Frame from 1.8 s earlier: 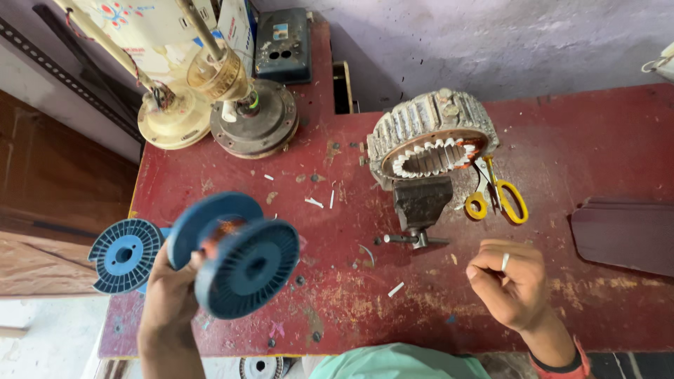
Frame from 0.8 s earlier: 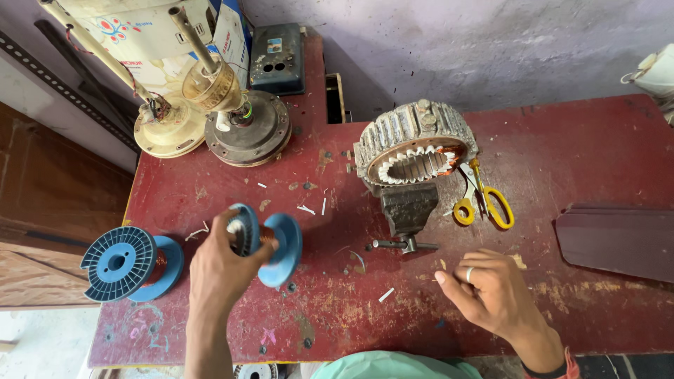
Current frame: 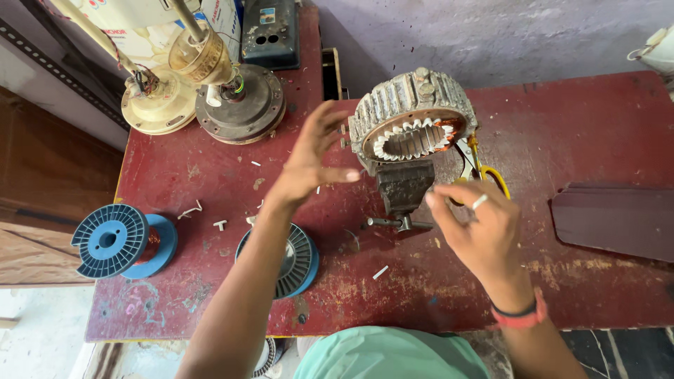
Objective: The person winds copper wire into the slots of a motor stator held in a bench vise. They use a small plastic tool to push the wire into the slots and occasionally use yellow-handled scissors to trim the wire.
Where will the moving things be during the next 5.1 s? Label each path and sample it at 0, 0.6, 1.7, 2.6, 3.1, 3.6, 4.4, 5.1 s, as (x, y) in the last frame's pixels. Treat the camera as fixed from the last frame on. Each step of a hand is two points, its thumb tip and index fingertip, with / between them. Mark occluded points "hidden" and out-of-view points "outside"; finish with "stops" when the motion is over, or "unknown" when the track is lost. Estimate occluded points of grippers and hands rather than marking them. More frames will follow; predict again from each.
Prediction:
left hand: (360, 177)/(333, 97) (410, 169)/(408, 140) (405, 172)/(406, 138) (353, 165)/(346, 111) (411, 208)/(429, 186) (417, 199)/(422, 188) (414, 189)/(412, 178) (340, 79)/(372, 110)
right hand: (431, 198)/(438, 190) (425, 164)/(432, 158) (433, 200)/(440, 201) (423, 232)/(429, 235) (422, 238)/(428, 238) (425, 244)/(427, 235) (451, 170)/(443, 163) (432, 153)/(418, 133)

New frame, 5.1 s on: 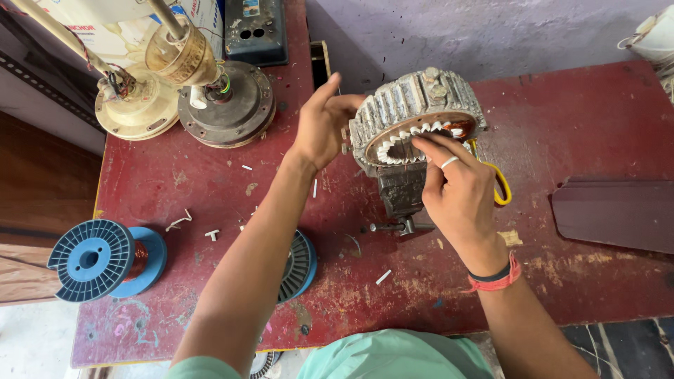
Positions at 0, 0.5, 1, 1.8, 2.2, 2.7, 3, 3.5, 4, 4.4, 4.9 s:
left hand: (332, 79)/(367, 111) (373, 75)/(398, 100) (382, 78)/(403, 99) (376, 77)/(400, 96) (368, 85)/(393, 96) (365, 89)/(389, 100) (364, 98)/(386, 97) (365, 105)/(383, 101) (362, 93)/(389, 96) (363, 97)/(385, 94) (373, 120)/(382, 101)
right hand: (434, 156)/(420, 136) (429, 157)/(418, 132) (412, 159)/(417, 143) (398, 171)/(407, 164) (404, 169)/(409, 165) (407, 175)/(413, 167) (419, 179)/(422, 164) (423, 168)/(428, 158) stops

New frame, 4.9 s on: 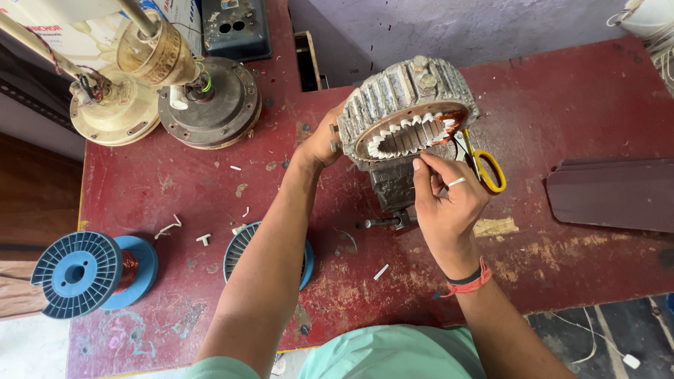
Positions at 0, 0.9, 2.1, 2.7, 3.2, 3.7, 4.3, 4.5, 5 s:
thin copper wire strand: (417, 151) hidden hidden (423, 165) (425, 167) (416, 188) (406, 159) (403, 161) (419, 181)
left hand: (364, 116)/(373, 95) (366, 177)/(354, 87) (404, 167)/(397, 139) (383, 179)/(388, 140) (400, 171)/(396, 134) (402, 168)/(396, 139) (400, 166)/(394, 137) (402, 169)/(395, 143) (404, 169)/(396, 135)
right hand: (418, 161)/(425, 154) (419, 166)/(425, 153) (416, 170)/(421, 158) (420, 177)/(422, 169) (423, 189)/(425, 181) (415, 205)/(420, 197) (411, 159)/(437, 114) (411, 160)/(436, 117) (435, 207)/(434, 203)

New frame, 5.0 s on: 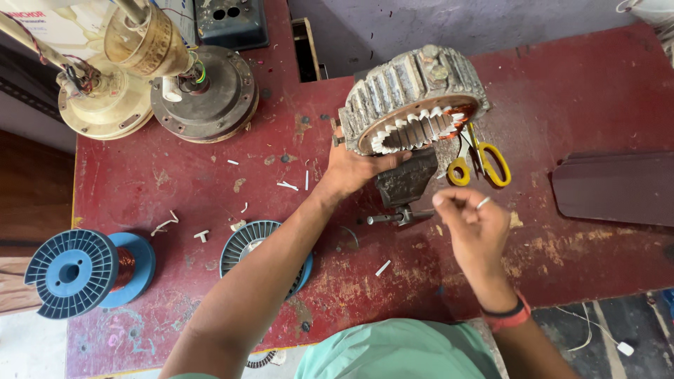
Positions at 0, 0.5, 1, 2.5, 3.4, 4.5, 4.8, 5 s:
thin copper wire strand: (424, 174) (423, 170) (418, 165) (420, 207) (433, 204) (424, 140) (410, 145) (409, 144)
left hand: (409, 161)/(400, 126) (408, 160)/(397, 121) (409, 159)/(400, 127) (340, 145)/(331, 104) (434, 197)/(436, 179) (290, 77)/(329, 84) (375, 52)/(393, 84) (381, 53)/(401, 86)
right hand: (441, 201)/(440, 196) (446, 186)/(448, 178) (427, 151)/(428, 147) (419, 239)/(417, 241) (452, 227)/(451, 222) (450, 159)/(438, 140) (445, 162)/(429, 135) (440, 155)/(426, 132)

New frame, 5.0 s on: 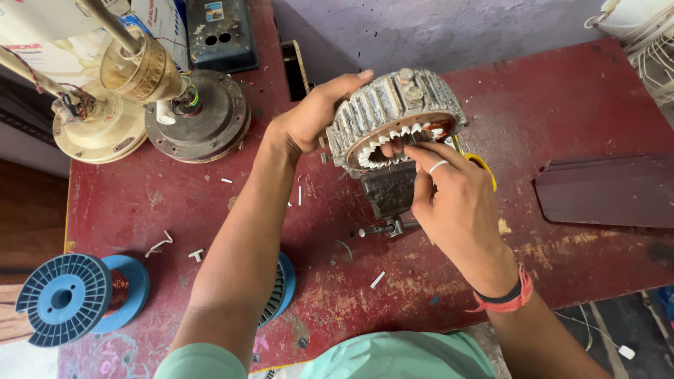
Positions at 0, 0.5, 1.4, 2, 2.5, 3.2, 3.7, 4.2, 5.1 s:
thin copper wire strand: (395, 158) (382, 168) (384, 170) (403, 161) (395, 167) (390, 168) (386, 169) (379, 169) (366, 216)
left hand: (364, 74)/(385, 103) (368, 77)/(385, 103) (355, 77)/(366, 105) (359, 81)/(374, 100) (362, 82)/(381, 98) (365, 83)/(385, 95) (367, 113)/(384, 116) (368, 110)/(382, 115) (318, 168)/(318, 81)
right hand: (424, 168)/(409, 146) (386, 176)/(393, 164) (390, 179)/(395, 168) (415, 179)/(415, 160) (413, 178)/(410, 166) (412, 177)/(409, 166) (414, 177)/(411, 166) (416, 181)/(414, 170) (413, 201)/(414, 183)

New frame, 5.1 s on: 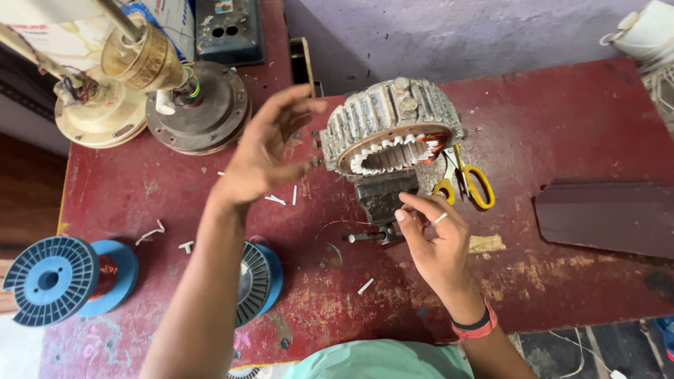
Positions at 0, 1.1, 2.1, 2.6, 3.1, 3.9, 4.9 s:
yellow-handled screwdriver: (457, 154) (457, 154) (457, 154) (457, 154) (457, 154) (461, 147) (530, 221)
thin copper wire strand: (353, 222) hidden hidden (412, 175) (405, 180) (412, 177) (411, 174)
left hand: (308, 171)/(313, 86) (342, 113)/(365, 113) (393, 181)/(350, 112) (397, 178)/(385, 143) (396, 178)/(387, 149) (386, 178)/(380, 142) (379, 179)/(375, 151)
right hand: (401, 212)/(403, 194) (407, 198)/(409, 183) (442, 193)/(480, 151) (417, 193)/(426, 180) (414, 180)/(417, 178) (463, 165)/(470, 156) (472, 196)/(484, 193)

